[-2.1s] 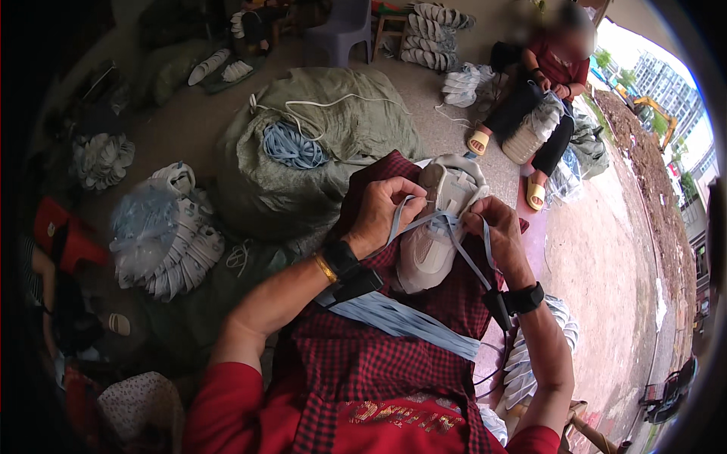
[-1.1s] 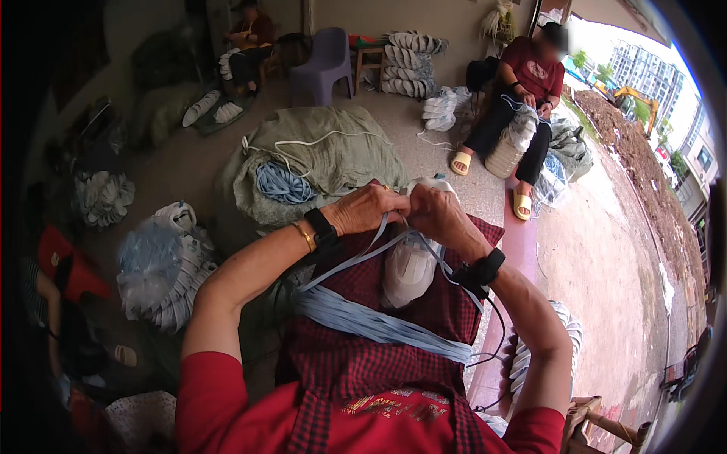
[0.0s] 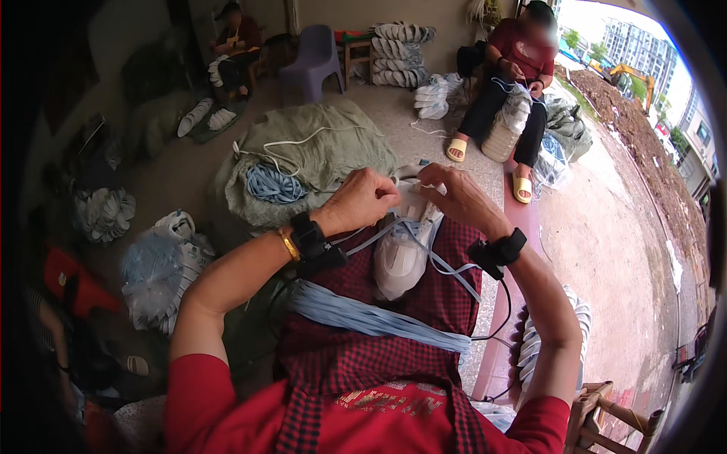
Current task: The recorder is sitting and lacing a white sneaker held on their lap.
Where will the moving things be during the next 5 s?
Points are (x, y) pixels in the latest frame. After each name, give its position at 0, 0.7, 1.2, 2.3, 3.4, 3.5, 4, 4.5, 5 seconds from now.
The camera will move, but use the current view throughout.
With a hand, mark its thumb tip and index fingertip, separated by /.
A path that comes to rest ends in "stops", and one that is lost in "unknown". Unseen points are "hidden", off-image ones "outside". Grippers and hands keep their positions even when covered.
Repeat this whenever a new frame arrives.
light blue shoelace: (406, 227) (408, 234) (408, 231) (422, 238) (400, 223) (401, 222) (422, 221) (404, 225) (404, 228)
left hand: (397, 205)/(394, 207) (395, 210)/(392, 210) (402, 210)/(405, 205) (414, 218)/(416, 218) (309, 166)/(311, 169) (318, 162)/(320, 164) (411, 215)/(415, 209) (401, 211)/(399, 201) (393, 206)/(396, 199)
right hand: (425, 190)/(422, 176) (429, 203)/(421, 187) (418, 209)/(414, 195) (432, 226)/(431, 203) (350, 173)/(349, 167) (350, 177)/(350, 174) (448, 219)/(444, 214) (428, 218)/(425, 210) (418, 216)/(421, 217)

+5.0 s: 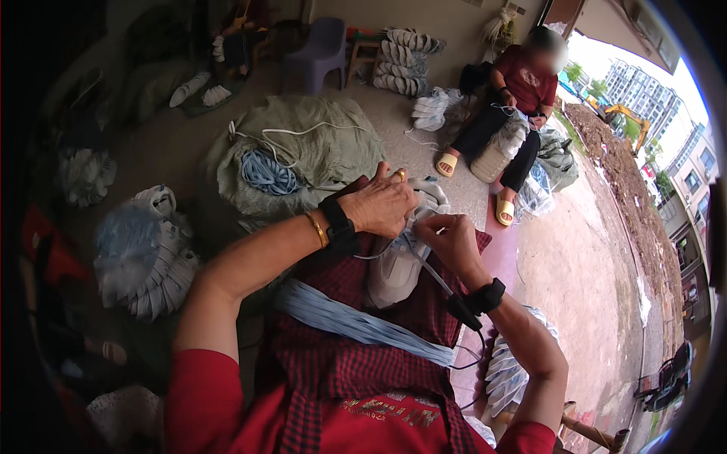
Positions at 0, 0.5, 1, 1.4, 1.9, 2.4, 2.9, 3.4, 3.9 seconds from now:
left hand: (399, 214)/(403, 208) (397, 217)/(399, 216) (398, 222)/(401, 220) (395, 219)/(399, 219) (395, 219)/(398, 217) (396, 204)/(397, 202) (235, 149)/(229, 150) (367, 232)/(370, 215) (389, 215)/(397, 213)
right hand: (423, 228)/(424, 229) (424, 232)/(423, 230) (417, 237)/(423, 235) (422, 229)/(426, 229) (421, 226)/(424, 226) (424, 216)/(428, 220) (526, 208)/(512, 213) (467, 224)/(471, 226) (448, 222)/(447, 225)

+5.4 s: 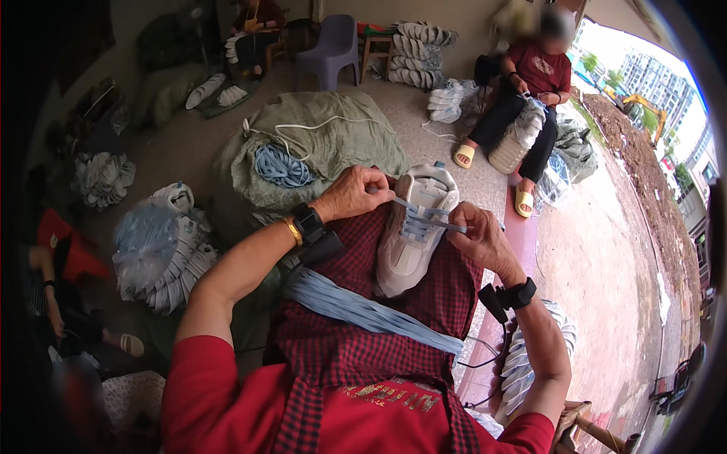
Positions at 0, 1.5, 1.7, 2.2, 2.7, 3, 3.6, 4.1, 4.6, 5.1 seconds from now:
left hand: (388, 195)/(380, 195) (393, 196)/(385, 196) (399, 203)/(392, 203) (399, 197)/(389, 196) (401, 203)/(391, 202) (401, 202)/(392, 201) (395, 209)/(393, 197) (374, 191)/(371, 187) (204, 141)/(207, 135) (132, 150)/(134, 139)
right hand: (453, 240)/(463, 233) (432, 214)/(433, 209) (447, 219)/(446, 217) (479, 222)/(480, 230) (481, 226)/(483, 236) (482, 223)/(485, 235) (479, 224)/(479, 233) (457, 225)/(461, 223) (597, 249)/(598, 253) (649, 274)/(647, 272)

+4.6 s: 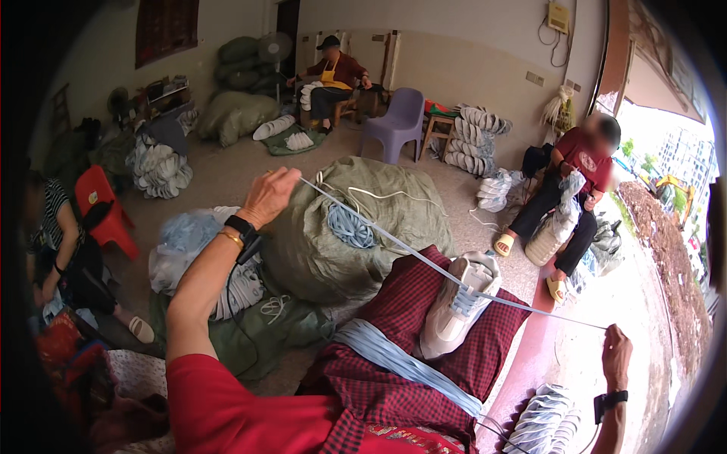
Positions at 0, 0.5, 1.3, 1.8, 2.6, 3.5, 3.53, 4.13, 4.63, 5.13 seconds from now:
left hand: (292, 181)/(296, 177) (224, 161)/(228, 153) (447, 269)/(451, 265) (443, 276)/(447, 271) (455, 278)/(457, 274) (457, 271)/(463, 267) (460, 266)/(467, 264) (419, 267)/(428, 259) (461, 268)/(465, 264) (475, 265)/(477, 262)
right hand: (610, 332)/(610, 335) (656, 351)/(654, 350) (485, 302)/(490, 300) (485, 302)/(490, 299) (485, 297)/(490, 290) (471, 276)/(477, 271) (482, 277)/(484, 270) (546, 316)/(546, 303) (485, 286)/(484, 279) (506, 291)/(495, 293)

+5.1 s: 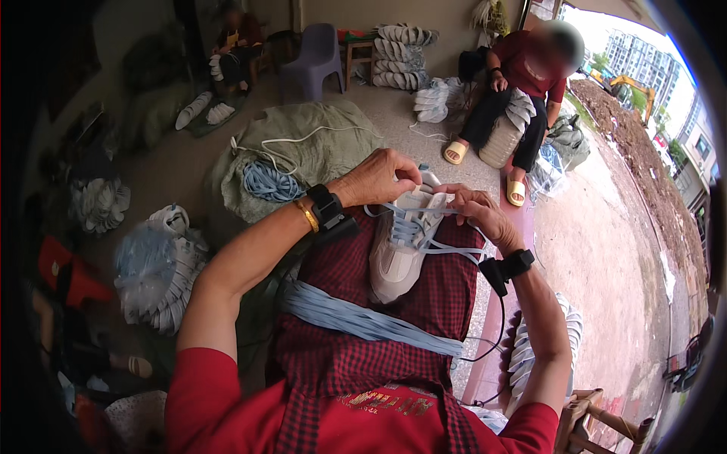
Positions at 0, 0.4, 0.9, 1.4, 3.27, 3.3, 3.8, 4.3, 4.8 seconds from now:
left hand: (413, 184)/(416, 180) (418, 191)/(421, 187) (418, 212)/(422, 208) (266, 131)/(264, 130) (420, 217)/(413, 203) (418, 216)/(410, 204) (418, 204)/(405, 199) (416, 211)/(407, 199) (417, 207)/(416, 190)
right hand: (460, 207)/(448, 212) (455, 210)/(443, 197) (431, 225)/(434, 195) (476, 211)/(466, 202) (476, 203)/(469, 189) (461, 212)/(451, 200) (436, 222)/(437, 216) (435, 250)/(439, 240) (448, 231)/(441, 223)

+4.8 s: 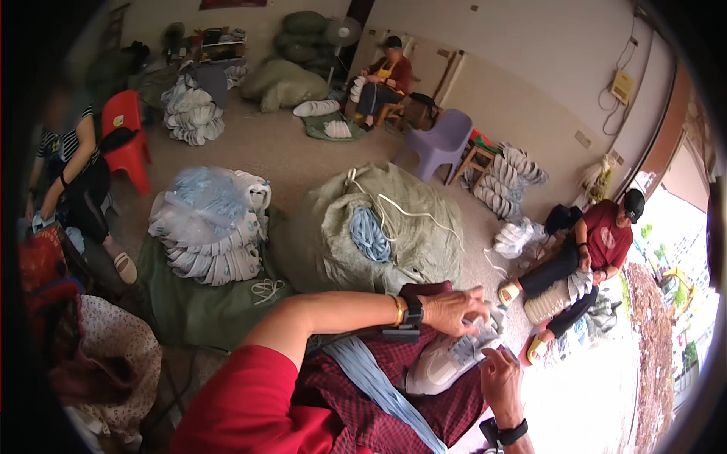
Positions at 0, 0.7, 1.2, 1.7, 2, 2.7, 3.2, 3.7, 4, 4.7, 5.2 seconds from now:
light blue shoelace: (463, 348) (464, 337) (461, 344) (462, 342) (463, 344) (460, 338) (461, 340) (463, 339) (463, 339) (490, 357) (458, 343)
left hand: (474, 332)/(481, 320) (456, 312)/(445, 307) (454, 326)/(455, 321) (434, 276)/(425, 281) (450, 322)/(462, 310) (451, 287)/(451, 285) (453, 312)/(463, 308) (438, 287)/(439, 284) (358, 193)/(359, 194) (347, 165)/(368, 152) (452, 308)/(461, 307)
right hand: (485, 362)/(483, 353) (493, 347)/(497, 338) (488, 352)/(493, 341) (486, 354)/(489, 335) (481, 344)/(485, 336) (544, 367)/(543, 368) (490, 352)/(494, 343) (522, 363)/(523, 362) (563, 402)/(565, 400) (575, 416)/(577, 409) (488, 345)/(491, 347)

